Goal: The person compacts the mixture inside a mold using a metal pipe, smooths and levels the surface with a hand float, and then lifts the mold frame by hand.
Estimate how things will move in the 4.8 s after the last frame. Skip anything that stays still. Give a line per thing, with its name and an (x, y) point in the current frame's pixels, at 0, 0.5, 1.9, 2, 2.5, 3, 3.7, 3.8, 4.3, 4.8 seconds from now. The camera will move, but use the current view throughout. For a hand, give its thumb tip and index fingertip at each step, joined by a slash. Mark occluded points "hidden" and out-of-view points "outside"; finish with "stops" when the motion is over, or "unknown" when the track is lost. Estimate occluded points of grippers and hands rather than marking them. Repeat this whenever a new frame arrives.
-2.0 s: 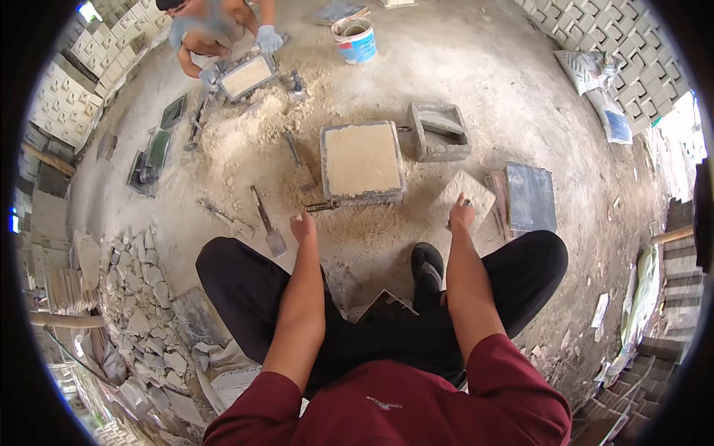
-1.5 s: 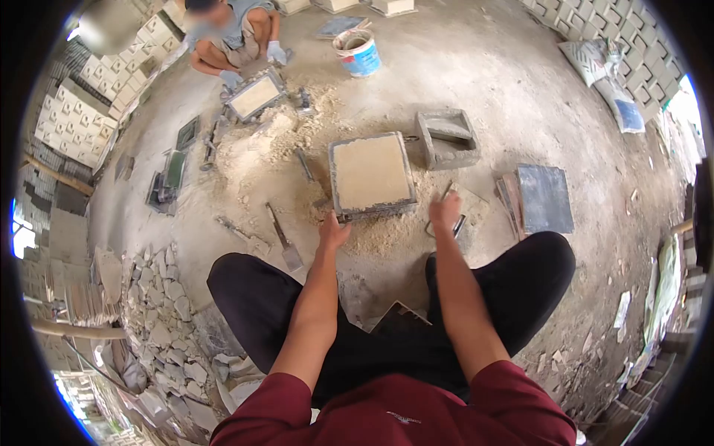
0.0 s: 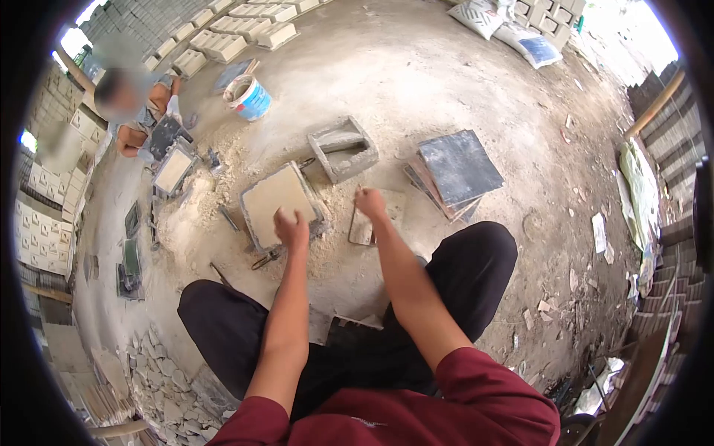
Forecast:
dark square board: (460, 167) (460, 163) (373, 119) (362, 130) (339, 139) stops
left hand: (298, 206)/(284, 203) (413, 178)/(407, 178) (328, 128)/(330, 129) (320, 138)/(317, 144) (327, 156)/(310, 158) (293, 165)/(282, 161) (240, 232)/(253, 239) (241, 235)/(253, 238) (254, 238)/(254, 242) (274, 221)/(262, 214)
right hand: (362, 181)/(363, 189) (472, 188)/(485, 196) (408, 121)/(422, 108) (392, 125)/(401, 115) (358, 122)/(369, 113) (329, 128)/(333, 125) (303, 198)/(319, 187) (295, 201)/(309, 185) (351, 202)/(374, 191) (370, 212)/(383, 218)

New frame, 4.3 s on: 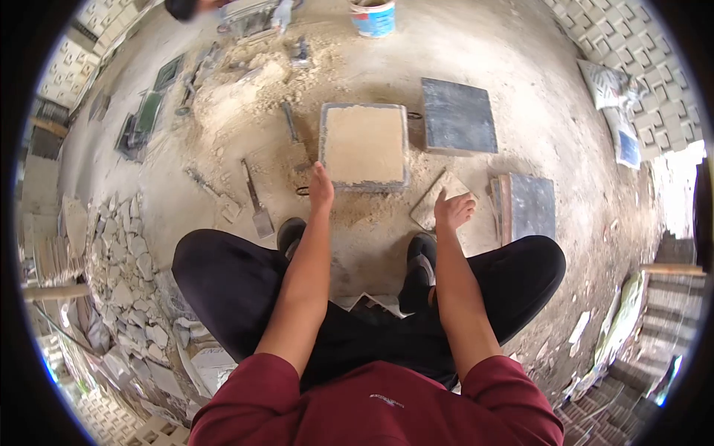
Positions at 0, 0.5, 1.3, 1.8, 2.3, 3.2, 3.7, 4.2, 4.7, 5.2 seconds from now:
square hand float: (443, 201) (452, 205) (364, 173) (358, 150) (356, 111) (388, 155) (371, 90) (348, 130) (353, 195) (388, 178)
left hand: (322, 165)/(313, 167) (364, 165)/(353, 149) (354, 166)/(344, 146) (349, 143)/(339, 127) (346, 96)/(337, 83) (382, 144)/(371, 126) (368, 70)/(360, 58) unknown
right hand: (443, 189)/(470, 193) (450, 207)/(455, 217) (357, 179)/(369, 175) (359, 153)/(369, 148) (357, 105)/(364, 102) (389, 157)/(401, 155) (372, 82)/(380, 80) (347, 130)/(357, 126) (351, 204)/(362, 198) (384, 184)/(396, 181)

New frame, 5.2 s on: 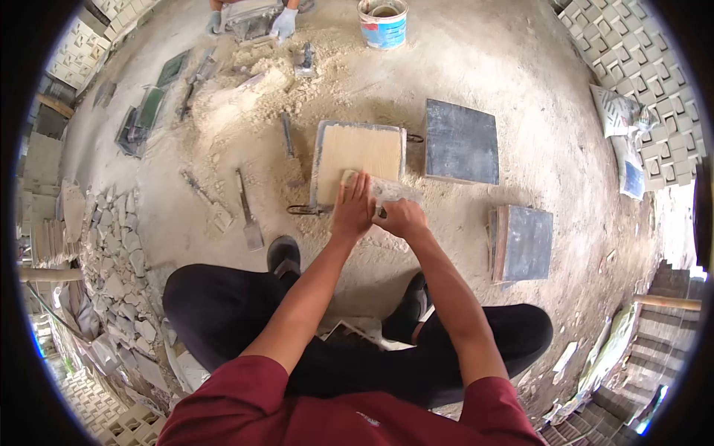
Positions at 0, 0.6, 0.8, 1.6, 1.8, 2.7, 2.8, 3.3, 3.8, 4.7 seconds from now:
square hand float: (380, 207) (377, 109) (365, 124) (349, 214) (362, 229) (383, 184) (381, 198) (351, 200) (346, 158) (385, 144)
left hand: (374, 194)/(365, 171) (374, 92)/(367, 75) (358, 111)/(350, 93) (340, 213)/(328, 190) (355, 222)/(342, 197) (377, 175)/(368, 150) (373, 196)/(364, 170) (348, 197)/(330, 167) (342, 143)/(330, 122) (383, 132)/(373, 106)
right hand: (374, 215)/(388, 211) (377, 105)/(387, 102) (362, 123)/(372, 122) (346, 226)/(357, 220) (359, 243)/(372, 233) (382, 184)/(394, 185) (378, 202)/(390, 203) (349, 209)/(357, 201) (344, 155)/(353, 155) (384, 144)/(395, 145)

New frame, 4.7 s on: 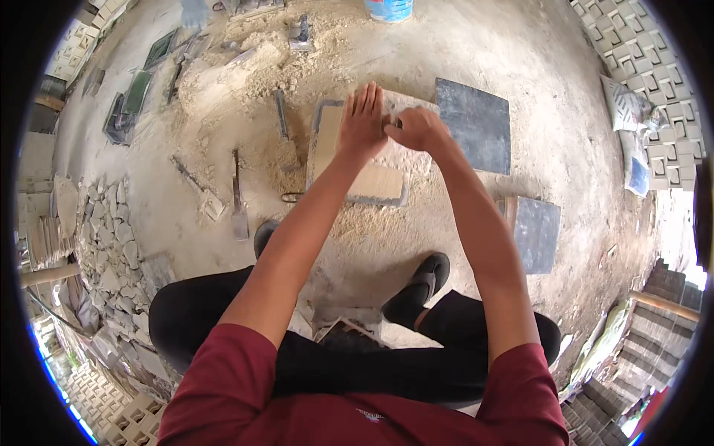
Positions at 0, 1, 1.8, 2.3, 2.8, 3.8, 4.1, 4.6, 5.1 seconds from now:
square hand float: (390, 128) (367, 175) (350, 122) (342, 161) (346, 240) (431, 200) stops
left hand: (388, 114)/(377, 85) (365, 171)/(355, 143) (343, 114)/(336, 88) (338, 156)/(329, 126) (343, 235)/(330, 206) (313, 187)/(303, 183) (314, 184)/(303, 180) (302, 173)/(311, 192) (302, 179)/(300, 178)
right hand: (390, 129)/(402, 129) (370, 177)/(380, 186) (344, 115)/(359, 121) (343, 160)/(355, 166) (343, 242)/(353, 244) (434, 202)/(439, 208) (390, 180)/(408, 175) (396, 177)/(405, 185) (406, 180)/(413, 182)

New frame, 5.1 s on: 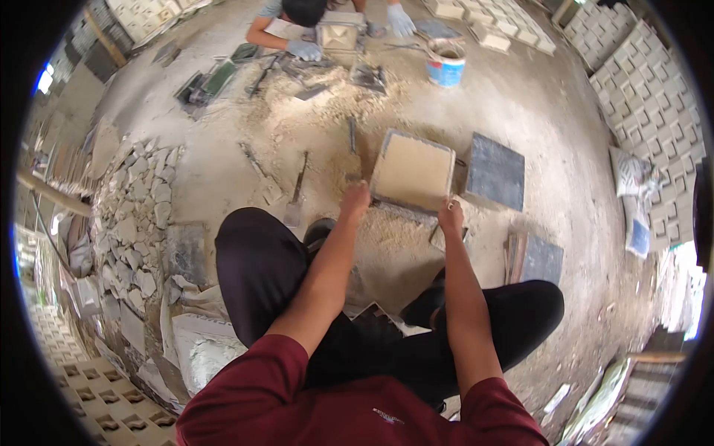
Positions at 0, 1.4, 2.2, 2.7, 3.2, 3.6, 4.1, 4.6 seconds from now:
left hand: (366, 182)/(360, 185) (362, 202)/(362, 197) (357, 217)/(352, 213) (364, 203)/(359, 198) (363, 209)/(359, 206) (364, 213)/(361, 210) (364, 224)/(359, 220) (364, 210)/(366, 200)
right hand: (448, 195)/(450, 202) (433, 222)/(427, 219) (424, 222)/(421, 221) (414, 226)/(413, 223) (405, 229)/(404, 226) (404, 228)/(402, 225) stops

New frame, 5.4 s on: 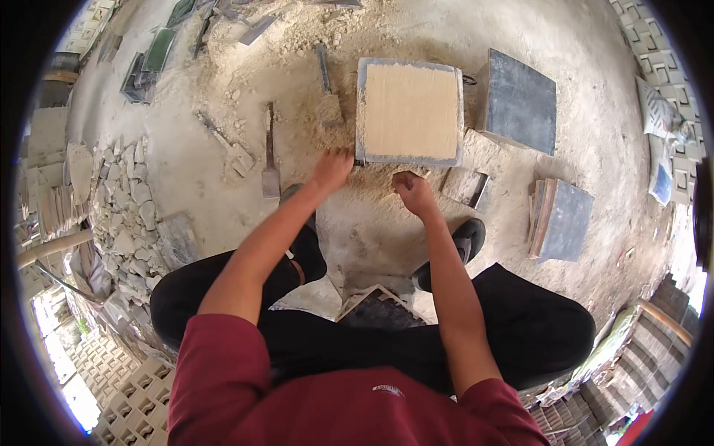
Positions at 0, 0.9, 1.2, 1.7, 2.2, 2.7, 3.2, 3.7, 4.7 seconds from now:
filled square metal mold: (409, 111) (410, 111) (411, 111) (403, 111) (401, 114) (383, 124) (386, 124) (390, 119) (393, 118)
left hand: (344, 177)/(349, 163) (357, 161)/(356, 154) (350, 173)/(353, 154) (331, 154)/(336, 141) (334, 154)/(334, 143) (322, 168)/(320, 157) (332, 107)/(325, 108) (375, 102)/(350, 81) (376, 103)/(353, 84)
right hand: (395, 184)/(395, 179) (411, 183)/(410, 179) (483, 148)/(471, 149) (448, 145)/(441, 149) (452, 125)/(449, 127) (444, 133)/(425, 141) (448, 133)/(452, 131) (445, 95)/(446, 87) (440, 100)/(436, 99)

